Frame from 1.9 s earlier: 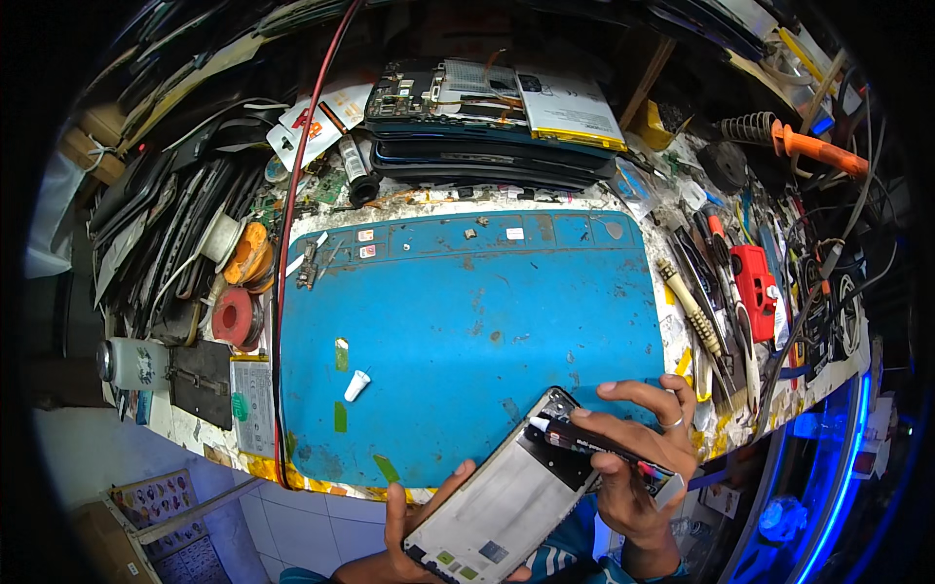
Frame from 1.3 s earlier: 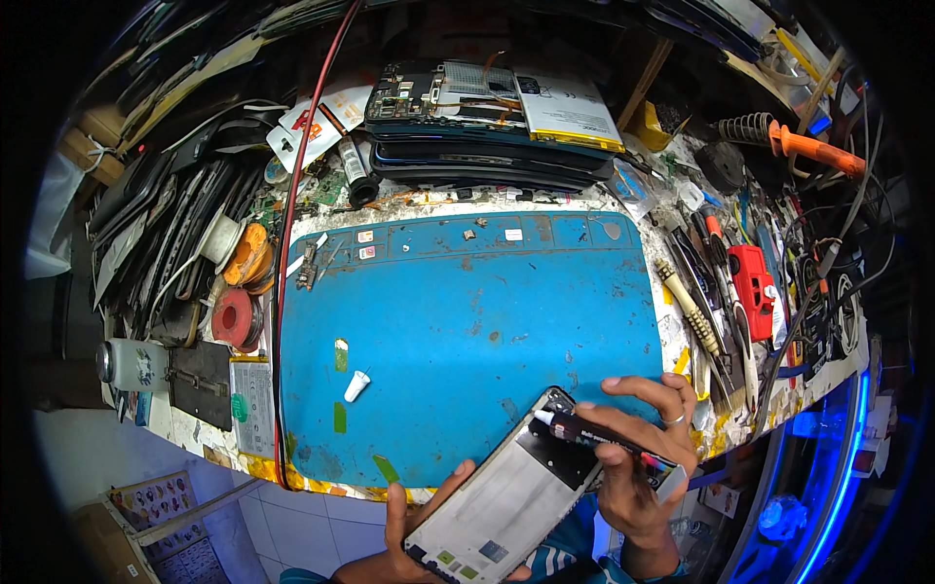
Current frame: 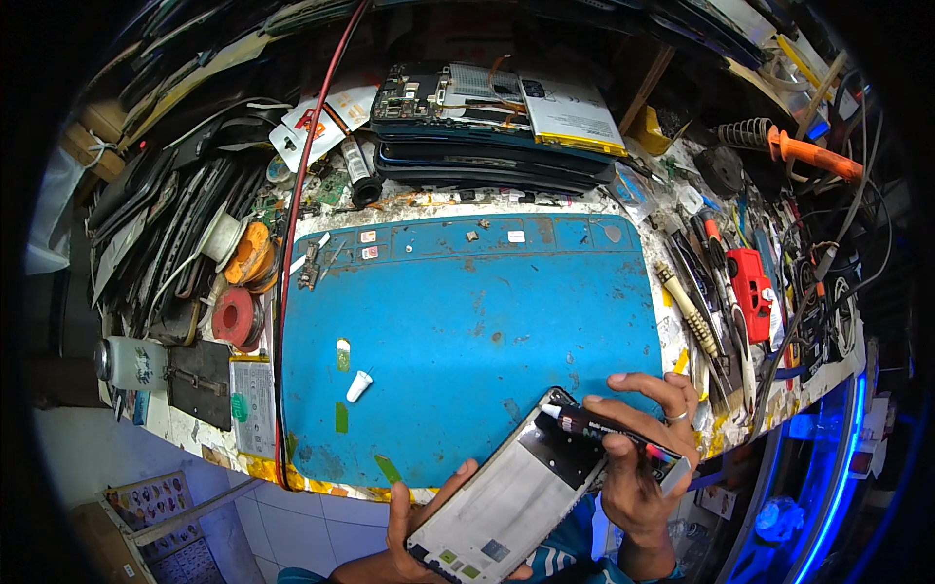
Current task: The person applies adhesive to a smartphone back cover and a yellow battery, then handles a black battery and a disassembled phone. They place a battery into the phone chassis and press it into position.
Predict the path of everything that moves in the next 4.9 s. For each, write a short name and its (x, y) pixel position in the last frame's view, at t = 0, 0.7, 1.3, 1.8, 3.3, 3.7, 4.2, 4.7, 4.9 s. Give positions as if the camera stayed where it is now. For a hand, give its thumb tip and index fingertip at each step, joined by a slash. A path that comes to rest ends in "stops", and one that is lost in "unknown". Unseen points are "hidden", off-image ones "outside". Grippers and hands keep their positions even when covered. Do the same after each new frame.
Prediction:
silver and black phone chassis: (504, 496) (504, 497) (506, 498) hidden (508, 497) (508, 496) (508, 495) (508, 492) (537, 482)
black adhesive tube: (611, 435) (617, 428) (616, 427) (620, 422) (622, 422) (624, 421) (623, 422) (742, 391) (767, 411)
right hand: (586, 432)/(588, 409) (594, 424)/(595, 405) (594, 420)/(597, 402) (598, 418)/(599, 399) (595, 420)/(603, 393) (600, 415)/(609, 388) (592, 418)/(604, 391) (767, 416)/(724, 361) (766, 409)/(744, 360)

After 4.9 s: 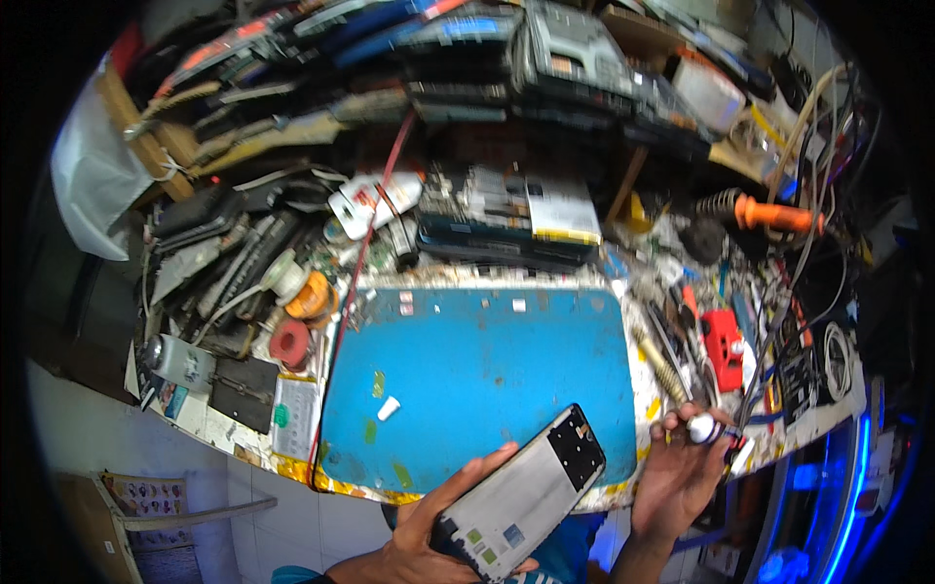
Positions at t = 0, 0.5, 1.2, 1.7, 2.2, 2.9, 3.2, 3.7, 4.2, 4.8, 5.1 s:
silver and black phone chassis: (522, 493) (506, 442) (597, 428) (635, 428) (630, 448) (584, 444) (537, 450) (522, 419) (515, 424) stops
black adhesive tube: (719, 438) (677, 381) hidden hidden hidden hidden hidden (646, 394) stops
left hand: (523, 572)/(479, 457) (491, 506)/(401, 358) (626, 495)/(506, 341) (620, 497)/(628, 429) (603, 443)/(594, 432) outside/(574, 435) outside/(495, 412) (229, 107)/(211, 77) outside outside (166, 124)/(131, 56)
right hand: (730, 443)/(711, 403) (661, 410)/(687, 386) (674, 514)/(713, 365) (640, 558)/(731, 328) (616, 567)/(720, 369) (557, 560)/(641, 379) (498, 553)/(514, 395) (456, 495)/(417, 384) outside/(543, 483) outside/(630, 511) (607, 582)/(641, 517)

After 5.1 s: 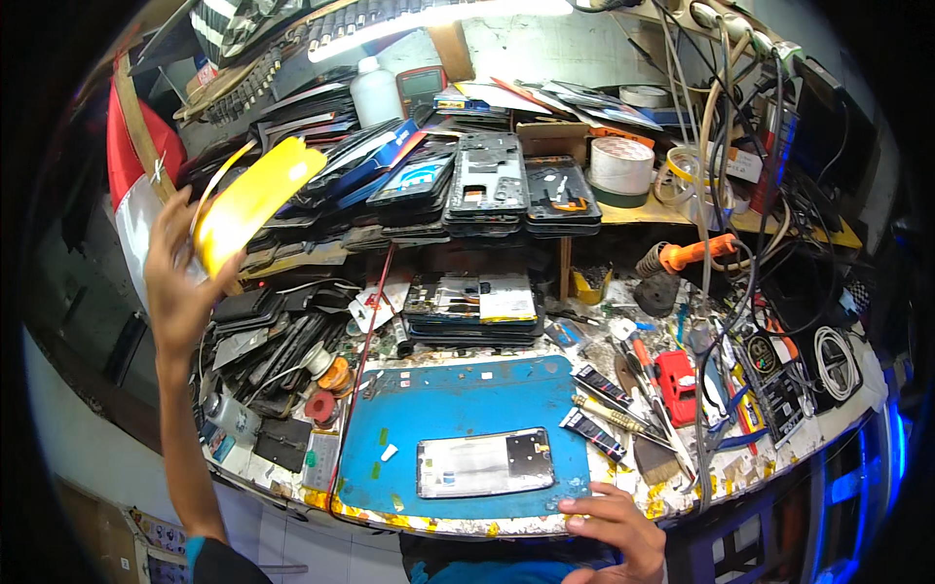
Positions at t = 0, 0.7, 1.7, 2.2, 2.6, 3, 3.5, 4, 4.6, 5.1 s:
black adhesive tube: (593, 434) (593, 434) (609, 519) (549, 523) (532, 528) (527, 531) (519, 530) stops
yellow-backed phone screen with flex cable: (259, 201) (381, 534) (505, 533) (510, 550) (504, 552) (500, 550) stops
left hand: (233, 251)/(198, 195) (303, 532)/(367, 498) (449, 504)/(547, 517) (463, 524)/(534, 533) (451, 532)/(522, 538) (439, 535)/(518, 542) (433, 535)/(518, 552) (433, 538)/(517, 559) (434, 539)/(518, 556) (427, 537)/(513, 556)
right hand: outside/(567, 523) (405, 547)/(402, 465) (620, 525)/(585, 506) (533, 537)/(527, 497) (506, 536)/(511, 499) (502, 535)/(504, 497) (491, 537)/(497, 497) stops

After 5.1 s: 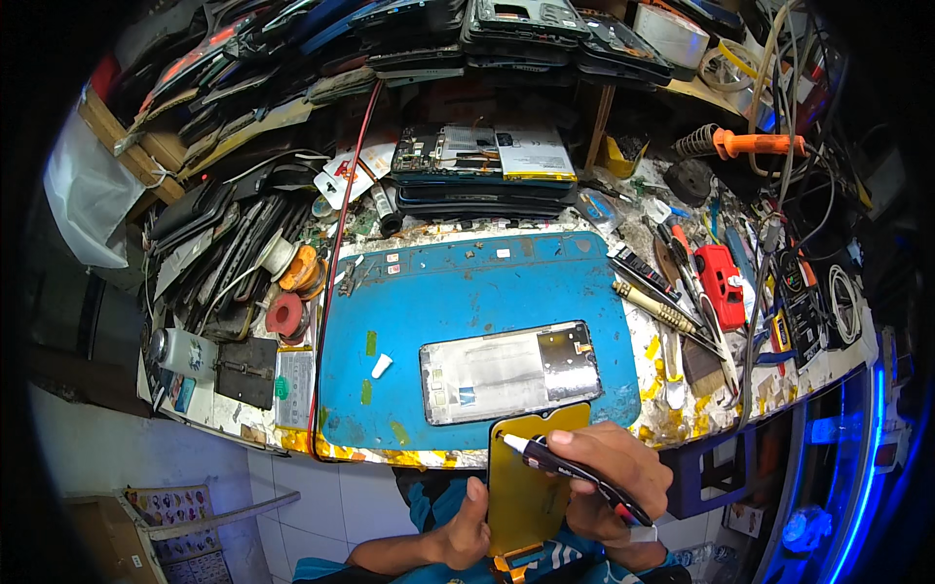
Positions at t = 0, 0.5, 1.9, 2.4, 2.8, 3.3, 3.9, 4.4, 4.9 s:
black adhesive tube: (581, 474) (569, 518) (560, 508) (566, 560) (568, 557) (568, 554) (610, 525) (589, 528) (587, 524)
yellow-backed phone screen with flex cable: (530, 483) (525, 456) (520, 450) (518, 434) (520, 432) (522, 430) (466, 421) (445, 416) (446, 418)
left hand: (443, 477)/(547, 488) (466, 424)/(544, 407) (462, 422)/(545, 399) (457, 395)/(544, 372) (460, 396)/(544, 371) (463, 394)/(549, 372) (390, 386)/(517, 364) (363, 383)/(493, 354) unknown
right hand: (536, 484)/(553, 432) (530, 526)/(526, 487) (521, 521)/(518, 483) (570, 473)/(580, 425) (579, 459)/(595, 420) (570, 468)/(597, 420) (582, 540)/(570, 507) (550, 534)/(549, 507) (548, 516)/(548, 501)

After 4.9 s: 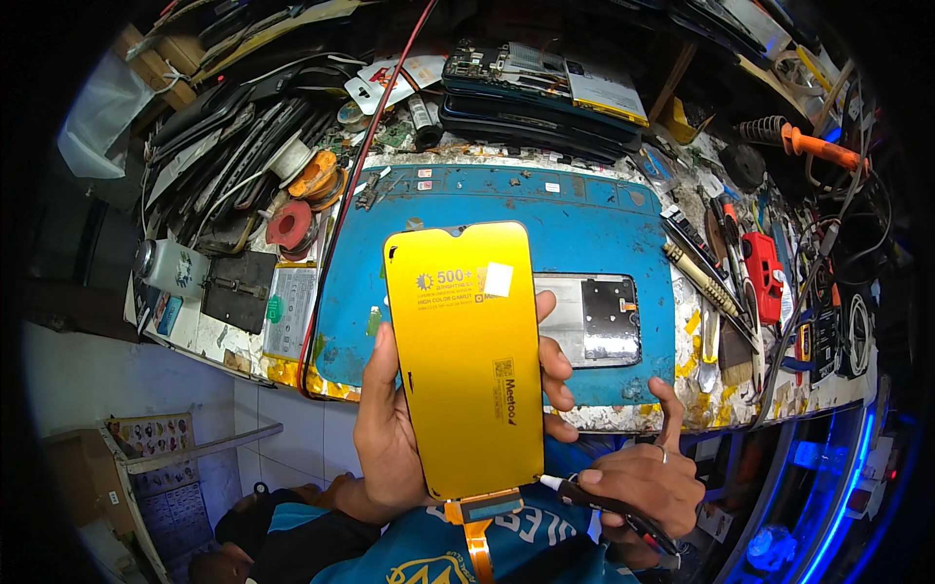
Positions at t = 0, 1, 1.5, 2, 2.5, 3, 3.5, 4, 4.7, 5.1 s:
black adhesive tube: (611, 507) (611, 495) (645, 463) (641, 456) (633, 459) (649, 465) (693, 404) (689, 401) (688, 394) (686, 392)
yellow-backed phone screen with flex cable: (470, 363) (470, 368) (484, 387) (498, 405) (499, 403) (502, 406) (511, 434) stops
right hand: (567, 492)/(573, 476) (564, 493)/(578, 463) (642, 488)/(610, 427) (594, 456)/(601, 415) (586, 458)/(597, 422) (612, 466)/(609, 426) (662, 390)/(662, 352) stops

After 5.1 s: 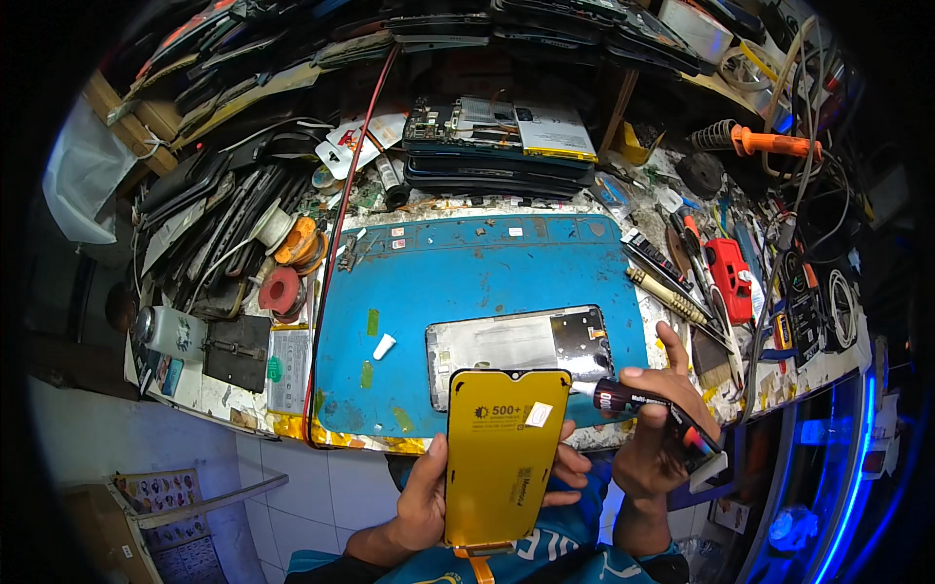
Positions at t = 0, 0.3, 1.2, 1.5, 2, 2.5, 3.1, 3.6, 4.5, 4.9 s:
black adhesive tube: (653, 406) (660, 362) (325, 402) (311, 395) (356, 381) (409, 359) (413, 357) (402, 374) (472, 367) (541, 350)
yellow-backed phone screen with flex cable: (503, 457) (415, 439) (281, 442) (277, 436) (309, 420) (365, 402) (367, 400) (338, 431) (398, 389) (457, 378)
white adhesive tube cap: (384, 346) (384, 346) (384, 346) (420, 364) (519, 409) (539, 385) (541, 390) (520, 396) (516, 388) (566, 375)
left hand: (433, 423)/(550, 413) (318, 422)/(472, 390) (228, 448)/(259, 378) (229, 433)/(258, 362) (252, 412)/(292, 337) (298, 383)/(361, 308) (301, 380)/(364, 302) (257, 423)/(312, 332) (314, 367)/(422, 317) (366, 342)/(488, 298)
right hand: (629, 408)/(621, 372) (666, 363)/(639, 325) (396, 411)/(383, 387) (402, 376)/(396, 352) (506, 429)/(512, 376) (524, 411)/(547, 363) (521, 412)/(555, 364) (502, 412)/(537, 380) (517, 404)/(526, 383) (566, 387)/(570, 385)

